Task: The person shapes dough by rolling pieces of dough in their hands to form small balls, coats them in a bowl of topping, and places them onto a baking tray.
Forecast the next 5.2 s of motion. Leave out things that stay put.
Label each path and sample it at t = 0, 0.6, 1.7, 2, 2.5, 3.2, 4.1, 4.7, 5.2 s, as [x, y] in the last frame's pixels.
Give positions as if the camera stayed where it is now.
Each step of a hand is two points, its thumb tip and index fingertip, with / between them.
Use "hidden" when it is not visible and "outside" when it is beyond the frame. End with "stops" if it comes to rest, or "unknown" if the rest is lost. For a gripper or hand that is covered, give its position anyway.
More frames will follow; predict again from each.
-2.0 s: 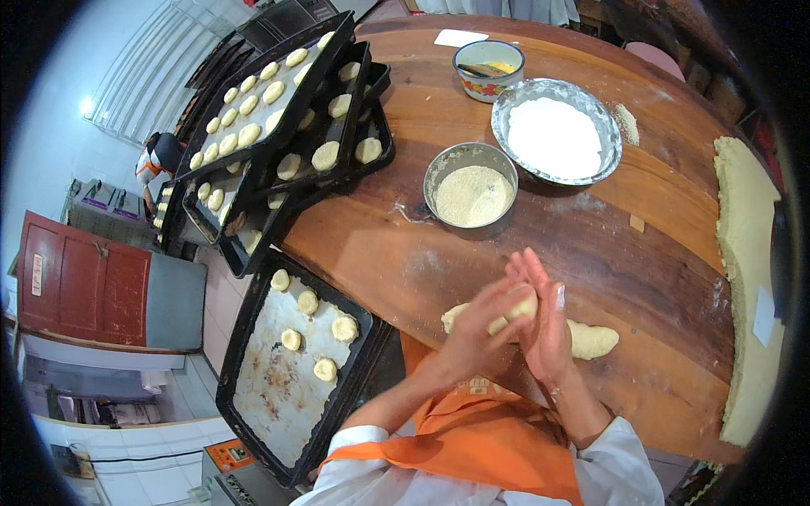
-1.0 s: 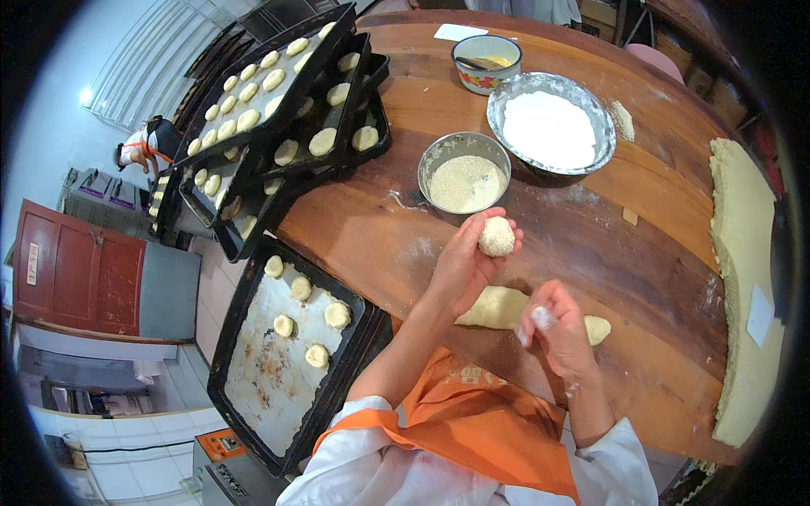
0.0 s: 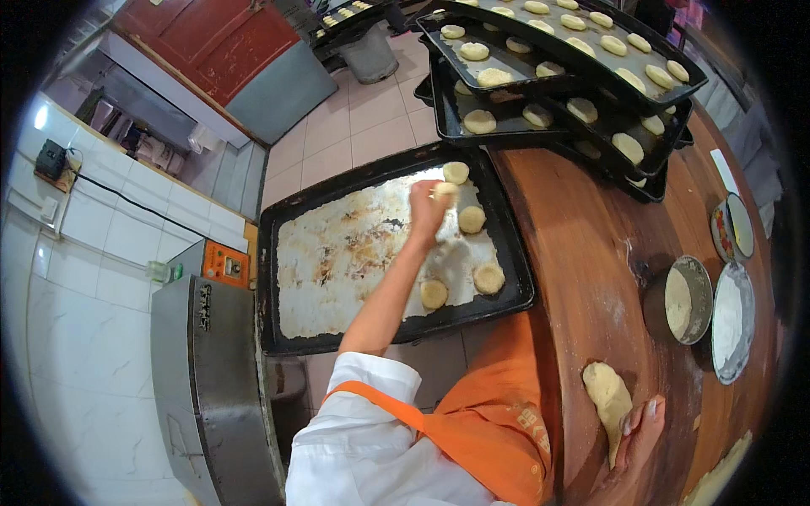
long dough log: [610, 405] [608, 397] [616, 430] stops
small dough ball: [445, 194] [408, 192] [409, 184] stops
small dough ball: hidden hidden hidden [620, 410] [628, 421] [669, 305] [647, 389] [415, 211] [367, 195]
left hand: [447, 196]/[445, 186] [431, 196]/[427, 181] [623, 372]/[631, 374] [625, 398]/[643, 367] [618, 435]/[649, 404] [665, 310]/[676, 297] [649, 373]/[653, 382] [419, 214]/[416, 202] [357, 193]/[351, 186]
right hand: [655, 398]/[649, 401] [610, 398]/[632, 376] [638, 399]/[661, 357] [648, 404]/[662, 366] [666, 407]/[658, 366] [664, 425]/[667, 404] [617, 397]/[618, 409] [655, 380]/[649, 386] [655, 386]/[649, 393]

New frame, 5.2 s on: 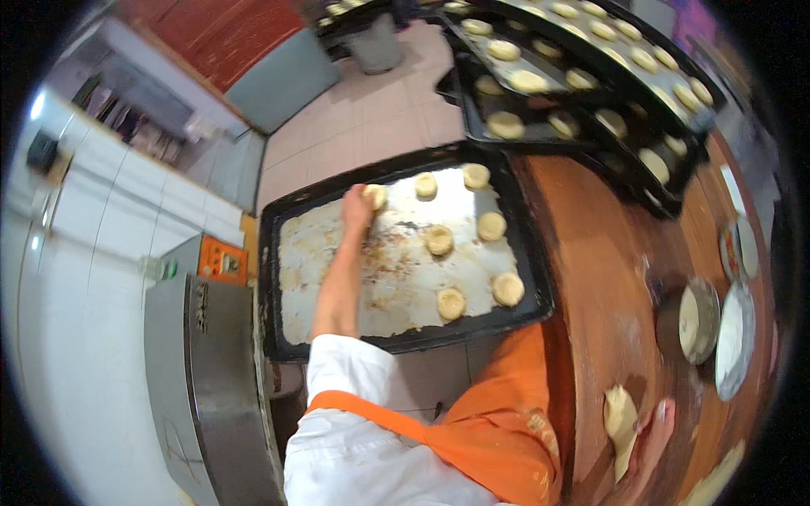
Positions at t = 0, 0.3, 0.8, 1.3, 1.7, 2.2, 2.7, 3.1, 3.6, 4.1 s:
long dough log: [621, 428] [619, 411] [642, 449] [664, 451] stops
small dough ball: hidden hidden hidden [673, 421] [669, 428] [665, 436] [712, 377] [703, 350] [723, 371] [671, 408]
left hand: [363, 195]/[356, 188] [406, 215]/[397, 198] [616, 414]/[627, 388] [636, 389]/[640, 384] [642, 414]/[661, 383] [650, 427]/[670, 395] [663, 364]/[678, 336] [674, 338]/[683, 332] [688, 319]/[691, 325] [644, 374]/[659, 376]
right hand: [663, 398]/[657, 404] [612, 421]/[637, 395] [602, 422]/[629, 403] [620, 427]/[655, 391] [653, 419]/[670, 385] [672, 414]/[663, 384] [677, 435]/[675, 404] [661, 439]/[662, 419] [667, 442]/[665, 427] [621, 411]/[630, 423]

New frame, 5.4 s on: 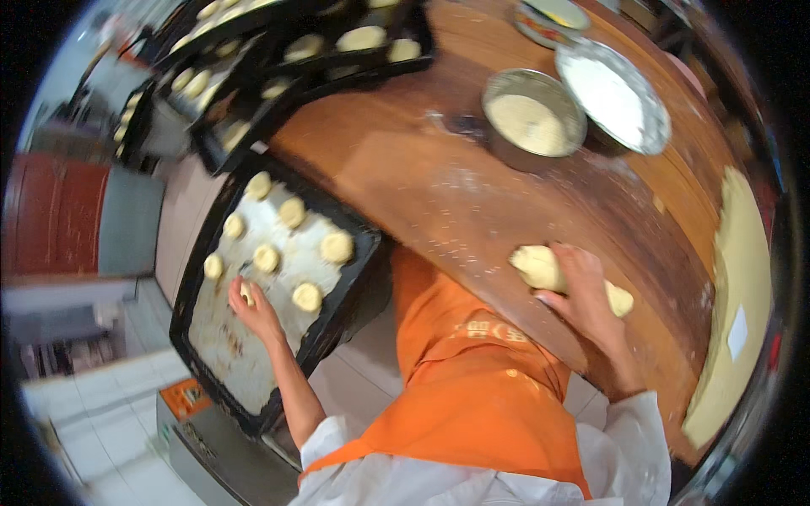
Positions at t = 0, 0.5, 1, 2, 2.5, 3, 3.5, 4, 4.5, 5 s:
long dough log: [557, 273] [605, 293] [572, 281] stops
small dough ball: hidden hidden [559, 266] [576, 264] [553, 126] [549, 193] [529, 251] [305, 315] [287, 333] [284, 340]
left hand: [256, 284]/[242, 277] [553, 275]/[544, 248] [558, 250]/[560, 242] [567, 289]/[587, 257] [552, 133]/[547, 111] [525, 159]/[553, 162] [509, 230]/[537, 235] [315, 317]/[302, 298] [283, 331]/[276, 324] [489, 276]/[487, 252]
right hand: [547, 289]/[557, 246] [544, 289]/[556, 254] [578, 277]/[578, 217] [614, 242]/[574, 214] [615, 254]/[600, 234] [613, 265]/[603, 258] [509, 279]/[515, 289] [578, 253]/[575, 258] [590, 252]/[586, 255] [550, 292]/[560, 255]

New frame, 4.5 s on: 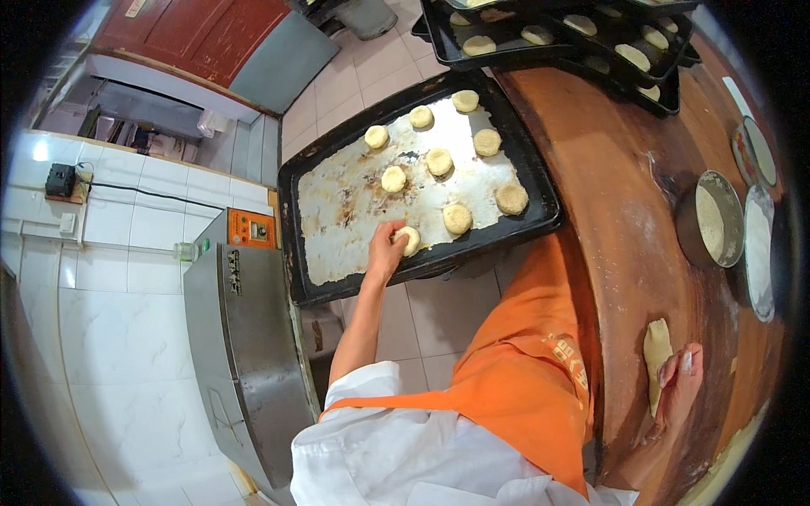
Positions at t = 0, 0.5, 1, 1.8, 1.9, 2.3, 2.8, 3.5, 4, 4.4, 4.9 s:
long dough log: [657, 361] [659, 361] [666, 404] [668, 393] stops
small dough ball: hidden hidden [660, 356] [677, 377] [684, 372] [690, 361] [705, 205] [701, 311] [686, 302] [416, 142] [338, 168]
left hand: [404, 236]/[400, 226] [618, 311]/[629, 292] [659, 359]/[670, 347] [675, 363]/[688, 336] [687, 353]/[697, 322] [671, 374]/[698, 353] [697, 206]/[696, 204] [708, 280]/[710, 294] [684, 274]/[691, 278] [424, 147]/[418, 134] [341, 162]/[334, 160]
right hand: [688, 350]/[683, 350] [640, 360]/[666, 336] [642, 365]/[667, 345] [707, 370]/[722, 329] [706, 375]/[721, 330] [714, 361]/[716, 322] [705, 375]/[708, 352] [671, 366]/[673, 375] [675, 333]/[669, 335] [715, 328]/[709, 323] [703, 327]/[703, 326]

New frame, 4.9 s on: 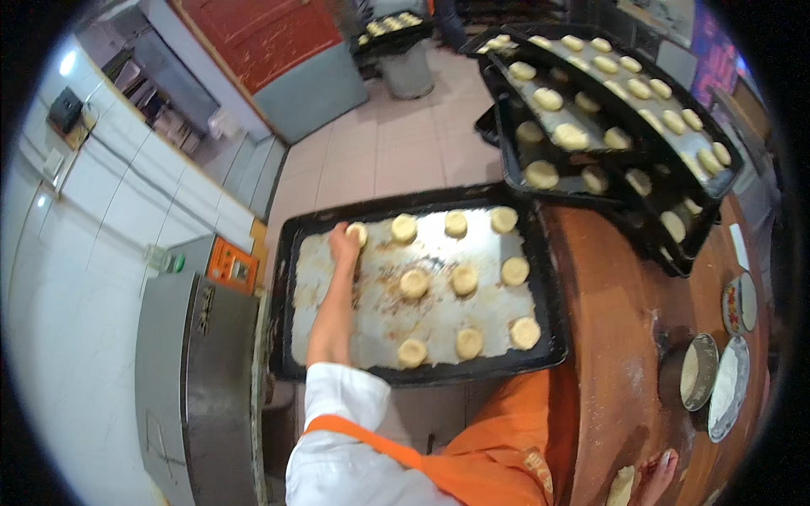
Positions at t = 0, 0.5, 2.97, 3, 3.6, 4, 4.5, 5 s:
long dough log: [621, 488] [625, 486] [619, 449] stops
small dough ball: hidden hidden [650, 475] [650, 475] [695, 408] [691, 373] [688, 426] [658, 446]
left hand: [361, 230]/[353, 224] [511, 314]/[512, 298] [646, 456]/[661, 424] [644, 469]/[662, 435] [678, 412]/[700, 391] [681, 378]/[690, 366] [695, 406]/[694, 404] [655, 428]/[666, 429]
right hand: [663, 458]/[663, 456] [622, 482]/[641, 472] [656, 474]/[677, 444] [656, 477]/[679, 448] [664, 492]/[668, 464] [643, 489]/[642, 476] [650, 490]/[649, 487] [637, 452]/[633, 457]

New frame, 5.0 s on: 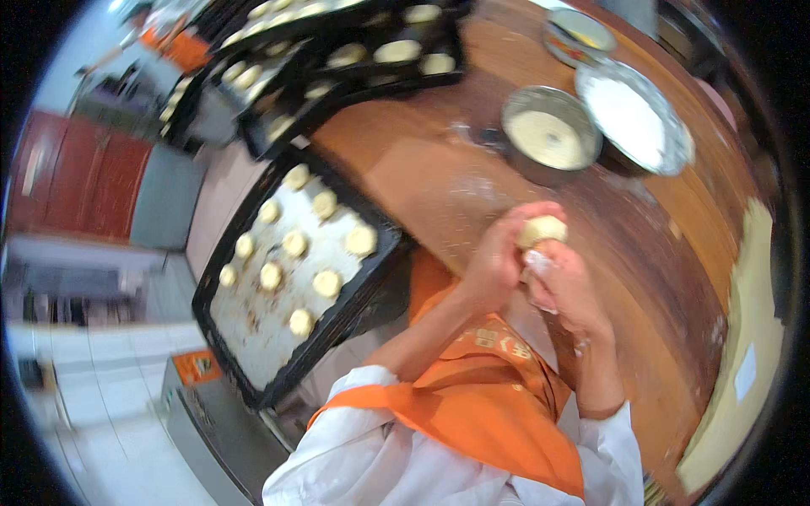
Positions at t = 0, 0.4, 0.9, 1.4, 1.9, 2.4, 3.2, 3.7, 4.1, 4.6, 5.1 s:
long dough log: [533, 265] [533, 265] [533, 265] [535, 262] [544, 263] [547, 264] stops
small dough ball: [543, 233] [345, 264] [256, 300] [247, 306] stops
small dough ball: hidden hidden hidden hidden hidden [542, 257] [562, 269] [577, 278] [568, 137] [565, 141] [551, 242]
left hand: [519, 218]/[550, 207] [351, 266]/[341, 243] [254, 298]/[249, 295] [363, 268]/[353, 247] [539, 272]/[538, 239] [549, 253]/[545, 239] [568, 280]/[578, 240] [575, 309]/[595, 277] [566, 153]/[570, 131] [556, 129]/[571, 130] [531, 219]/[555, 216]
right hand: [528, 256]/[532, 264] [561, 238]/[544, 239] [603, 238]/[597, 247] [535, 293]/[550, 252] [544, 286]/[554, 251] [533, 275]/[545, 246] [604, 253]/[602, 204] [617, 261]/[587, 230] [625, 266]/[611, 240] [639, 276]/[632, 259] [524, 285]/[543, 289]

